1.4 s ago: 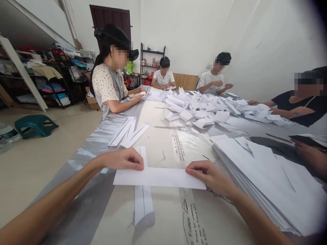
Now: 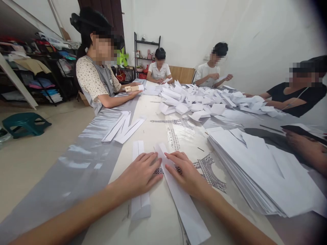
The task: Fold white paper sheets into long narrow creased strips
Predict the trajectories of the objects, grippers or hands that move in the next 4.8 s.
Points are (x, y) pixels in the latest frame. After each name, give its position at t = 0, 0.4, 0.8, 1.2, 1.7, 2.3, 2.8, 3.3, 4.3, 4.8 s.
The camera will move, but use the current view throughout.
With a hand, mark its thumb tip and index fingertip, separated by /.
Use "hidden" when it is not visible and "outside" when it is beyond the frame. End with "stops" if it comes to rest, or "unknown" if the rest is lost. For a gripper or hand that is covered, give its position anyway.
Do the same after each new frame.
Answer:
white paper sheet strip: (179, 191) (180, 184) (180, 184) (179, 183) (179, 184) (179, 183) (179, 183) (175, 182) stops
left hand: (162, 176)/(163, 163) (162, 176)/(161, 163) (161, 176)/(164, 164) (161, 175)/(161, 161) (159, 172)/(160, 167) (160, 174)/(163, 161) (160, 174)/(162, 161) (159, 171)/(162, 162) (157, 170)/(161, 160) (156, 171)/(162, 158)
right hand: (169, 164)/(164, 155) (171, 165)/(168, 154) (174, 170)/(166, 156) (176, 172)/(168, 159) (169, 175)/(159, 163) (170, 165)/(165, 155) (166, 176)/(161, 158) (160, 180)/(156, 160) (172, 179)/(156, 161) (171, 179)/(156, 161)

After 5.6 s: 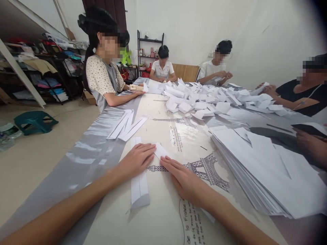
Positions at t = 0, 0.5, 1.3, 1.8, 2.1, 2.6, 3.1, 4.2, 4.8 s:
white paper sheet strip: (179, 178) (178, 179) (179, 179) (181, 180) (183, 180) (174, 185) (172, 183) (172, 183) (169, 183)
left hand: (153, 155)/(158, 149) (153, 159)/(159, 148) (159, 169)/(162, 154) (158, 170)/(163, 154) (159, 171)/(162, 154) (155, 163)/(159, 153) (158, 162)/(158, 152) (157, 160)/(159, 148) (157, 162)/(158, 148)
right hand: (175, 174)/(159, 161) (178, 176)/(158, 162) (178, 177)/(158, 162) (173, 176)/(159, 161) (174, 173)/(162, 164) (168, 176)/(157, 169) (166, 176)/(158, 162) (166, 176)/(157, 166) (164, 181)/(156, 168)

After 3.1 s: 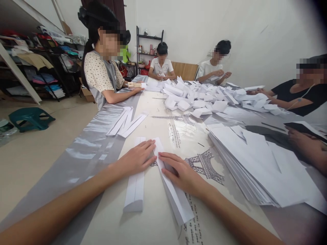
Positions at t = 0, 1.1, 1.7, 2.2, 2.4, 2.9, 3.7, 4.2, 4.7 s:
right hand: (165, 170)/(157, 157) (165, 170)/(156, 161) (163, 175)/(155, 163) (162, 185)/(156, 166) (161, 186)/(156, 165) (165, 207)/(154, 162) (171, 218)/(157, 165) outside/(160, 187) unknown

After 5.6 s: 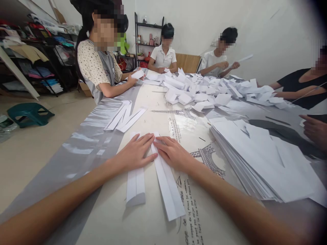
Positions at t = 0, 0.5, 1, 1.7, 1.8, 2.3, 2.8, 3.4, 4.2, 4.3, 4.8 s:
white paper sheet strip: (166, 174) (167, 173) (166, 172) (165, 172) (165, 172) (165, 172) (169, 171) (173, 175) (163, 149) stops
left hand: (157, 155)/(158, 139) (157, 156)/(159, 137) (157, 155)/(158, 137) (157, 155)/(158, 138) (157, 155)/(158, 138) (157, 155)/(158, 138) (157, 154)/(156, 142) (152, 148)/(154, 143) (154, 150)/(155, 153) (154, 147)/(153, 152) (151, 143)/(145, 146)
right hand: (161, 150)/(153, 146) (164, 159)/(163, 166) (163, 162)/(167, 173) (160, 155)/(152, 149) (159, 156)/(152, 146) (159, 155)/(151, 146) (161, 154)/(160, 145) (166, 163)/(175, 161) (171, 154)/(172, 160) (171, 152)/(174, 161) (172, 153)/(180, 159)

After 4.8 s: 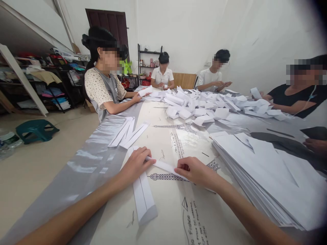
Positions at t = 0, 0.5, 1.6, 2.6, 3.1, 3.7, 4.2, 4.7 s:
white paper sheet strip: (166, 167) (168, 168) (178, 182) (172, 183) (174, 192) (168, 201) (166, 200) (168, 202)
left hand: (154, 159)/(149, 162) (154, 157)/(150, 159) (158, 167)/(156, 158) (158, 165)/(156, 157) (158, 166)/(157, 157) (159, 171)/(159, 153) stops
right hand: (176, 170)/(185, 176) (177, 170)/(187, 174) (174, 175)/(164, 161) (170, 174)/(164, 178) (167, 177)/(161, 178) (167, 168)/(157, 163) (164, 163)/(161, 168) (163, 162)/(154, 160)

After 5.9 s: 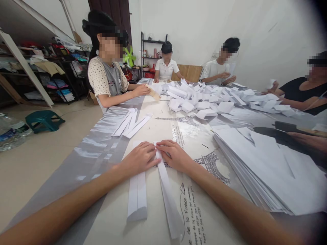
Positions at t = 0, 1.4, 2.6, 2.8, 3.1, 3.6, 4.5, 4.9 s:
white paper sheet strip: (167, 186) (167, 182) (171, 171) (171, 168) (170, 166) (170, 150) (161, 148) (160, 150)
creased white paper strip: (137, 178) (133, 185) (132, 193) (131, 196) (135, 202) (130, 182) (128, 166) (128, 166)
left hand: (161, 160)/(157, 157) (161, 174)/(162, 174) (165, 187)/(173, 181) (166, 192)/(173, 188) (172, 208)/(176, 187) (158, 167)/(162, 166) (147, 152)/(152, 153) (150, 151)/(152, 155)
right hand: (162, 151)/(154, 149) (161, 151)/(157, 147) (168, 144)/(164, 141) (170, 142)/(166, 139) (171, 142)/(168, 139) (182, 139)/(182, 143) (170, 151)/(167, 153) (170, 152)/(168, 155)

